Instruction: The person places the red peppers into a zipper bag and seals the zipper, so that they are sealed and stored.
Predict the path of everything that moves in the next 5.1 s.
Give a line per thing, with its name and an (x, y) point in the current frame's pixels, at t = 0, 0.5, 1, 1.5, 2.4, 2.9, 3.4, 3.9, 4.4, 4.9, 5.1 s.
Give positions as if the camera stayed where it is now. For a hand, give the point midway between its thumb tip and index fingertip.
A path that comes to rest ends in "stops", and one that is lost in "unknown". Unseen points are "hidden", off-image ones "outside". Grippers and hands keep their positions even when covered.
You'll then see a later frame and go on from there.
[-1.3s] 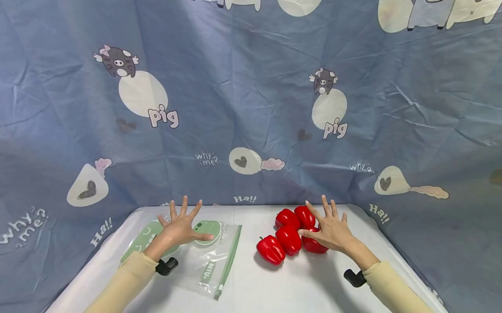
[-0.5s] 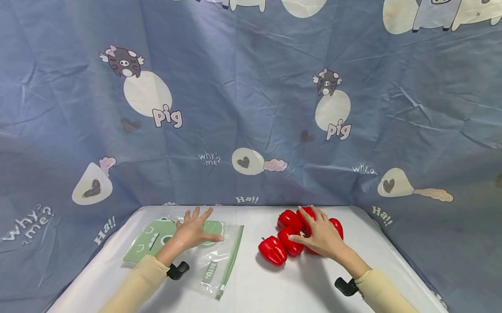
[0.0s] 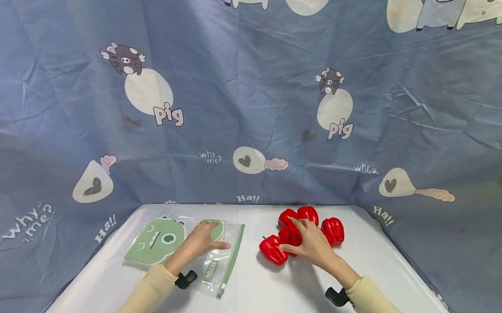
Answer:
red bell pepper: (273, 250) (273, 250) (273, 250) (272, 250) (273, 249) (273, 250) (273, 251) (275, 250) (278, 240) stops
left hand: (218, 235) (221, 250) (225, 259) (223, 265) (219, 254) (218, 245) stops
right hand: (280, 232) (274, 244) (271, 250) (271, 252) (272, 252) (273, 252) (273, 253) (275, 250) (280, 241) (281, 237) (281, 236)

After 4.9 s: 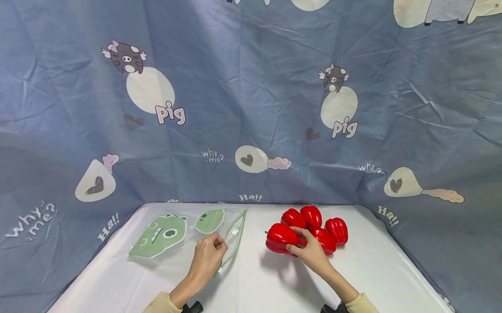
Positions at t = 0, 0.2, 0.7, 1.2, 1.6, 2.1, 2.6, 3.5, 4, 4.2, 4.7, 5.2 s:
clear zipper bag with green cartoon print: (191, 243) (191, 244) (193, 245) (195, 245) (196, 246) (198, 248) (200, 249) (199, 252) (192, 255) stops
red bell pepper: (282, 239) (280, 237) (275, 236) (260, 240) (252, 244) (248, 250) (246, 254) (238, 256) (233, 258) stops
left hand: (220, 245) (219, 245) (221, 247) (223, 249) (224, 250) (227, 251) (229, 252) stops
right hand: (283, 237) (283, 236) (278, 234) (262, 238) (254, 242) (250, 246) (247, 250) (240, 252) (232, 256) (234, 255) (243, 250) (251, 245)

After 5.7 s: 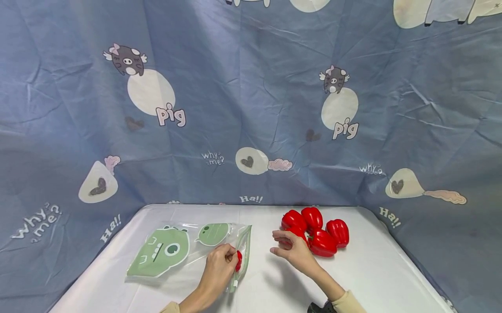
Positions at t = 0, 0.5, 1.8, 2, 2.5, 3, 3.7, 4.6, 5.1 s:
right hand: (267, 241) (286, 235) (293, 236) (292, 236) (289, 236) (289, 238) (287, 242) (287, 240) (288, 235)

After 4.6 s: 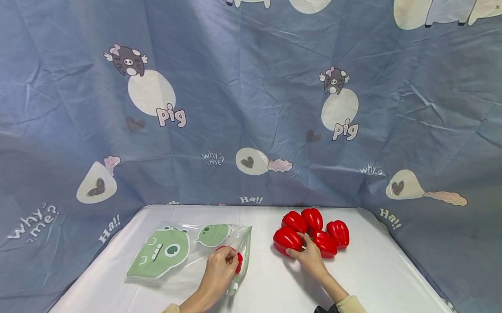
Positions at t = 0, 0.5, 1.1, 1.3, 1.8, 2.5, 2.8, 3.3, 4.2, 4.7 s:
red bell pepper: (235, 262) (235, 262) (235, 262) (235, 262) (235, 262) (235, 262) (235, 262) (235, 262) (220, 257) (212, 258)
red bell pepper: (288, 243) (290, 238) (289, 235) (289, 235) (283, 237) (267, 249) (262, 254) (258, 260) (252, 264) (248, 266)
right hand: (287, 241) (288, 236) (289, 234) (289, 233) (284, 236) (268, 246) (263, 252) (258, 256) (253, 259) (247, 262)

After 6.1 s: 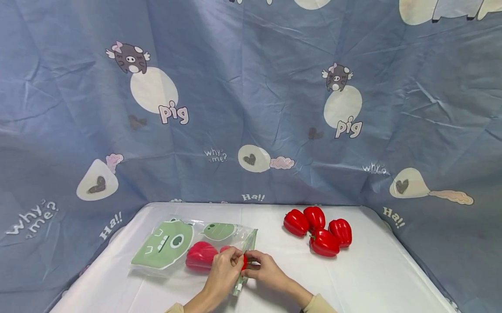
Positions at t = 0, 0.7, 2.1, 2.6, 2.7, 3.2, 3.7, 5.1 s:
right hand: (236, 263) (241, 260) (284, 248) (301, 242) (304, 241) (317, 236) (323, 236) (323, 241)

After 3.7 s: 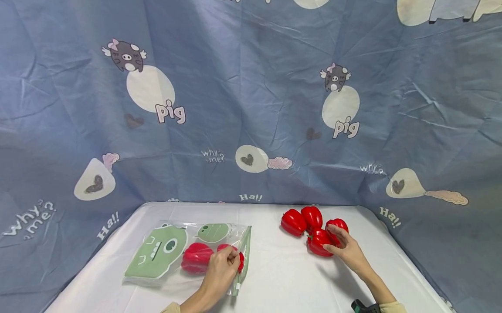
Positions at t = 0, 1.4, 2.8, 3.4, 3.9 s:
red bell pepper: (322, 243) (319, 244) (318, 241) (312, 241) (301, 243)
right hand: (320, 236) (320, 241) (319, 240) (313, 239) (301, 242)

